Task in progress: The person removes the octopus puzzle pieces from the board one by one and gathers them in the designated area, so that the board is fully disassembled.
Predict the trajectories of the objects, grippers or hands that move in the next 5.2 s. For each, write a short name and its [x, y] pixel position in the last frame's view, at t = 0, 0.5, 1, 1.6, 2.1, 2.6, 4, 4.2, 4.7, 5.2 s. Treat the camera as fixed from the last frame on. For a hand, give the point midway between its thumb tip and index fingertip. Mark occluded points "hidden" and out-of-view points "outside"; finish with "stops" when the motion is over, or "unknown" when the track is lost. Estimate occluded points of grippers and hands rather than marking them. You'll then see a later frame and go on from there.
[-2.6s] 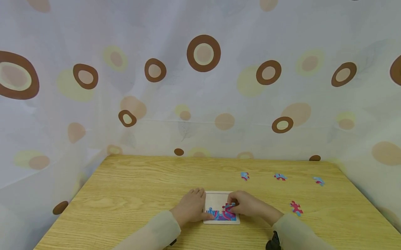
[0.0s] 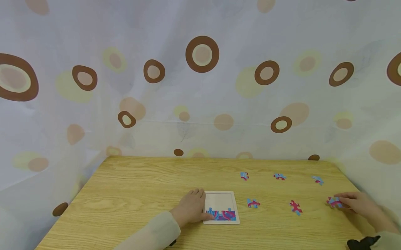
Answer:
pink and blue puzzle piece: [335, 202] [338, 206] [341, 209] stops
blue and purple corner puzzle piece: [211, 215] [211, 215] [211, 215] [211, 215] [211, 215] [211, 215] [212, 214] [212, 213] [215, 212] [245, 224]

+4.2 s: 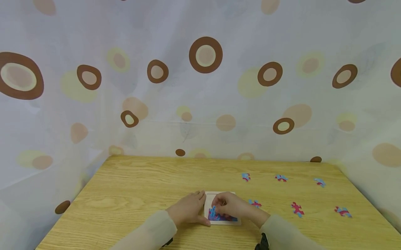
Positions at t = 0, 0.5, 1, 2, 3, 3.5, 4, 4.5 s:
blue and purple corner puzzle piece: [214, 214] [216, 212] [246, 225] hidden hidden hidden hidden hidden
right hand: [218, 205] [222, 204] [250, 215] [272, 245] [237, 209] [228, 210] [228, 212] [229, 208]

